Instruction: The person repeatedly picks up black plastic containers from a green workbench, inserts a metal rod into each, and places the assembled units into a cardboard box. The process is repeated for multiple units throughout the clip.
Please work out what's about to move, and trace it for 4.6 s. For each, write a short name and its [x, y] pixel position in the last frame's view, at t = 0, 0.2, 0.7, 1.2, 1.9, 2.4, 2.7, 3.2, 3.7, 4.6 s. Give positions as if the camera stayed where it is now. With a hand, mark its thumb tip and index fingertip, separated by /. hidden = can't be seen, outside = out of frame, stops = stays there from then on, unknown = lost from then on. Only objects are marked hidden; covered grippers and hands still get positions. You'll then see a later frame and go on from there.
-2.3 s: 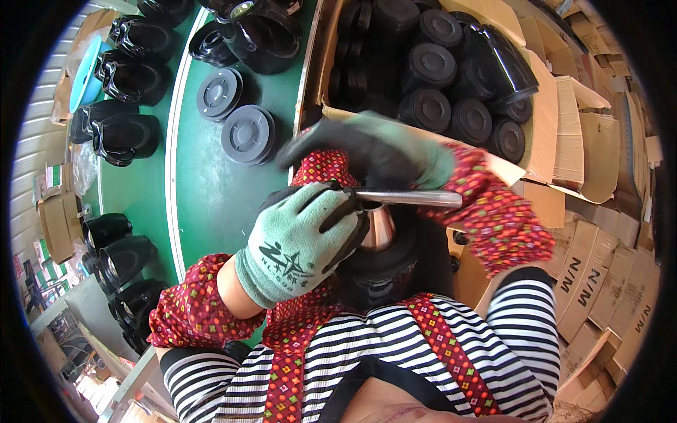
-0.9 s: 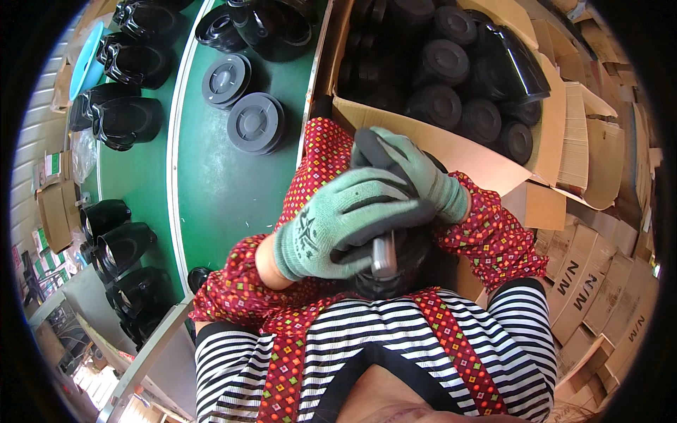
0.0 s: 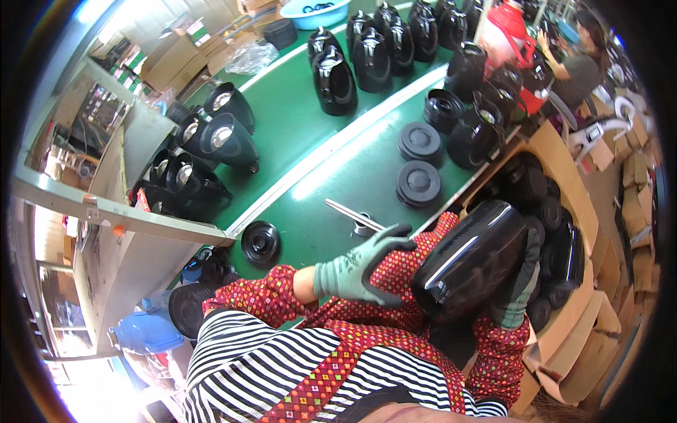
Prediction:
glossy black jug: [471, 259] [410, 204] [279, 83] [292, 75] stops
glossy black jug: [230, 143] [230, 143] [230, 143] [226, 137] [337, 169] [402, 267] [359, 251] [357, 241] [397, 266] [435, 285]
round black base cap: [419, 183] [419, 183] [419, 183] [419, 183] [419, 183] [419, 183] [419, 183] [428, 188] [461, 272] [491, 307]
left hand: [394, 303]/[416, 242] [361, 261]/[366, 225] [276, 84]/[272, 86] [270, 127]/[241, 110] [315, 218]/[312, 197] [354, 271]/[364, 209] [350, 250]/[355, 213] [338, 234]/[358, 218] [376, 272]/[386, 248] [402, 271]/[405, 224]
right hand: [530, 250]/[519, 228] [481, 194]/[453, 180] [401, 239]/[406, 215] [411, 234]/[409, 220] [386, 185]/[402, 162] [456, 279]/[439, 261] [398, 213]/[405, 189] [409, 205]/[431, 162] [442, 308]/[468, 238] [517, 262]/[467, 252]

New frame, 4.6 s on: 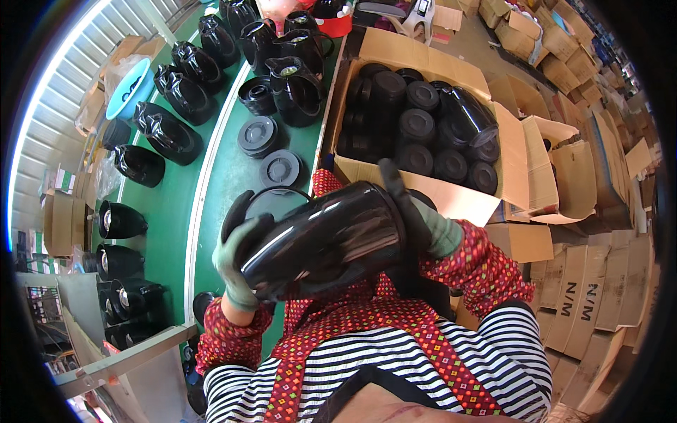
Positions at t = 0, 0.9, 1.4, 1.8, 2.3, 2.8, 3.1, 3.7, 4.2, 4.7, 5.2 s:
metal T-handle wrench: [221, 239] [221, 239] [221, 239] [221, 239] [251, 230] [352, 152] [366, 160] [366, 175] [364, 175] [363, 178] [381, 181]
glossy black jug: [323, 241] [331, 237] [329, 236] [386, 234] [368, 258] [380, 241] stops
round black base cap: [394, 217] [406, 216] [383, 216] [410, 185] [364, 230] [369, 200] [369, 200] [380, 193] [378, 219] [358, 214] [388, 218]
left hand: [293, 251]/[261, 215] [296, 245]/[275, 208] [329, 254]/[329, 223] [342, 289]/[335, 240] [239, 250]/[240, 231] [336, 245]/[344, 181] [430, 221]/[432, 190] [319, 245]/[344, 249] [353, 235]/[352, 187] [345, 211]/[360, 189] [356, 232]/[367, 208]
right hand: [386, 161]/[340, 190] [407, 207]/[375, 164] [385, 255]/[363, 184] [418, 170]/[388, 159] [356, 218]/[344, 217] [343, 186]/[331, 174] [339, 191]/[339, 205] [373, 224]/[366, 198] [369, 231]/[369, 193] [388, 220]/[373, 182] [367, 161]/[349, 163]

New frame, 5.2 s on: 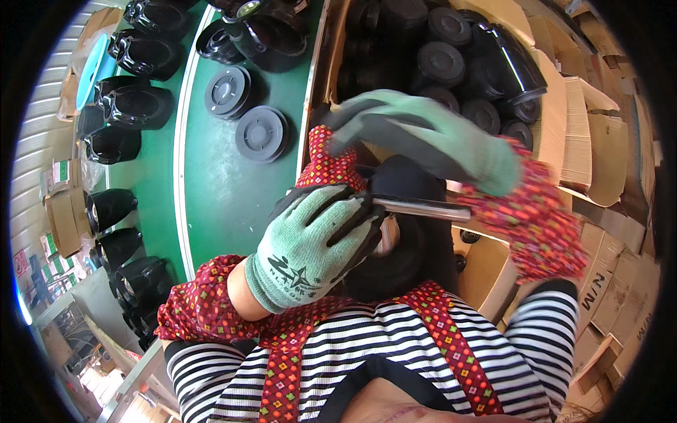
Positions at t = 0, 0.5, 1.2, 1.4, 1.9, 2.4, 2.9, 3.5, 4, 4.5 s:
metal T-handle wrench: [387, 214] [355, 226] [359, 193] [341, 209] [242, 207] [218, 229] stops
glossy black jug: [386, 273] [386, 273] [386, 273] [386, 273] [359, 257] [240, 205] [127, 155] [125, 148] stops
glossy black jug: [111, 208] [111, 208] [111, 208] [111, 208] [111, 208] [111, 208] [111, 208] [114, 200] [174, 241] [268, 263]
round black base cap: [394, 254] [384, 247] [371, 238] [367, 236] [352, 217] hidden hidden hidden hidden hidden
left hand: [353, 247]/[368, 222] [457, 247]/[447, 219] [406, 295]/[412, 279] [338, 215]/[351, 160] [284, 207]/[263, 173] [275, 276]/[245, 245] [133, 147]/[142, 151] [121, 196]/[107, 206] [210, 281]/[190, 272] [273, 267]/[255, 213]
right hand: [372, 150]/[347, 144] [307, 229]/[312, 231] [350, 181]/[337, 154] [407, 182]/[373, 145] [391, 230]/[383, 196] [299, 98]/[270, 99] [275, 186]/[268, 175] [268, 192]/[266, 182] [176, 237]/[181, 188] [304, 263]/[278, 231]

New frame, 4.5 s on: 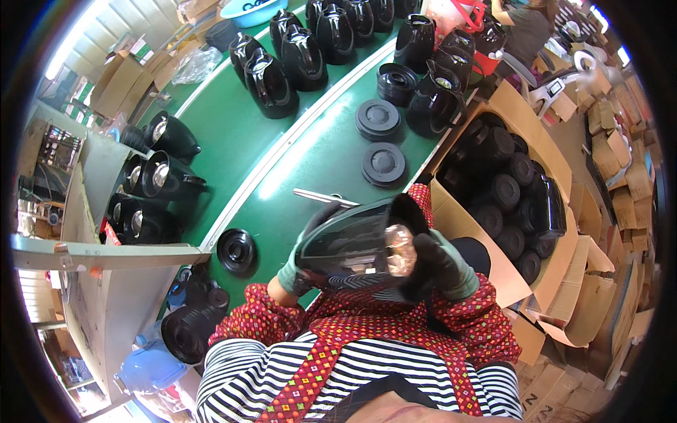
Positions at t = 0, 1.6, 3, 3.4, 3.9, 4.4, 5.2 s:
glossy black jug: [362, 249] [437, 255] [426, 267] [432, 273] [444, 275] [431, 282] [450, 304]
round black base cap: [383, 164] [494, 257] [493, 282] [486, 287] [499, 290] [500, 305] [470, 262]
left hand: [350, 259]/[347, 212] [382, 235]/[369, 200] [391, 256]/[401, 227] [381, 255]/[373, 216] [383, 259]/[385, 214] [392, 267]/[405, 236] [359, 264]/[376, 225]
right hand: [417, 254]/[388, 229] [505, 243]/[478, 204] [456, 289]/[477, 232] [501, 245]/[456, 228] [504, 275]/[484, 229] [484, 318]/[500, 250] [446, 240]/[445, 243]

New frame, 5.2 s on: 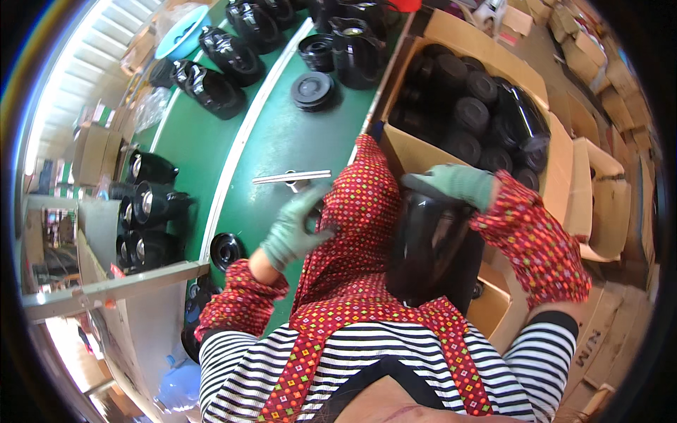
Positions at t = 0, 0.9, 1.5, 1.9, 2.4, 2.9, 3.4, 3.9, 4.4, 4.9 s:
metal T-handle wrench: [292, 178] [398, 172] [405, 173] [407, 184] [406, 177] [422, 170] [414, 171] [407, 173] [409, 174] [284, 161]
glossy black jug: [428, 243] [410, 210] stops
round black base cap: [436, 192] [414, 172] [398, 157] [422, 159] [409, 163] [424, 166] [422, 162] [420, 158] [418, 154] [410, 178]
left hand: [326, 231]/[326, 189] [369, 181]/[383, 128] [431, 238]/[449, 217] [360, 144]/[379, 189] [392, 158]/[408, 139] [400, 186]/[416, 160] [454, 199]/[468, 171] [470, 226]/[477, 205] [373, 190]/[379, 198] [323, 166]/[316, 161]
right hand: [404, 180]/[413, 184] [394, 151]/[386, 133] [393, 187]/[387, 160] [408, 190]/[404, 165] [424, 195]/[416, 153] [443, 161]/[428, 131] [366, 144]/[347, 130] [384, 175]/[376, 155] [415, 178]/[410, 160] [432, 213]/[423, 181]

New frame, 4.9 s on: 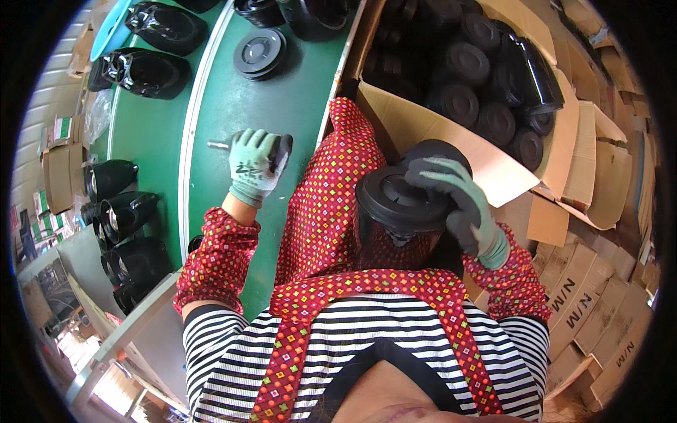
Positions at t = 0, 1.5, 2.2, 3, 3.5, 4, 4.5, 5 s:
glossy black jug: [400, 227] [124, 102] stops
glossy black jug: [128, 214] [128, 214] [124, 199] [308, 220] [259, 221] [245, 196] [289, 207] [315, 218]
round black base cap: [259, 52] [259, 52] [259, 52] [259, 52] [259, 52] [292, 87] [323, 201] [417, 187]
left hand: [288, 145]/[280, 140] [134, 103]/[123, 119] [152, 206]/[136, 208] [279, 205]/[303, 182] [255, 198]/[274, 173] [229, 196]/[238, 169] [290, 190]/[302, 169] [289, 213]/[250, 170]
right hand: [429, 222]/[418, 175] [310, 166]/[298, 152] [253, 180]/[248, 127] [345, 197]/[312, 137] [233, 122]/[221, 99] [292, 106]/[279, 64] [332, 261]/[325, 142] [434, 231]/[397, 118]

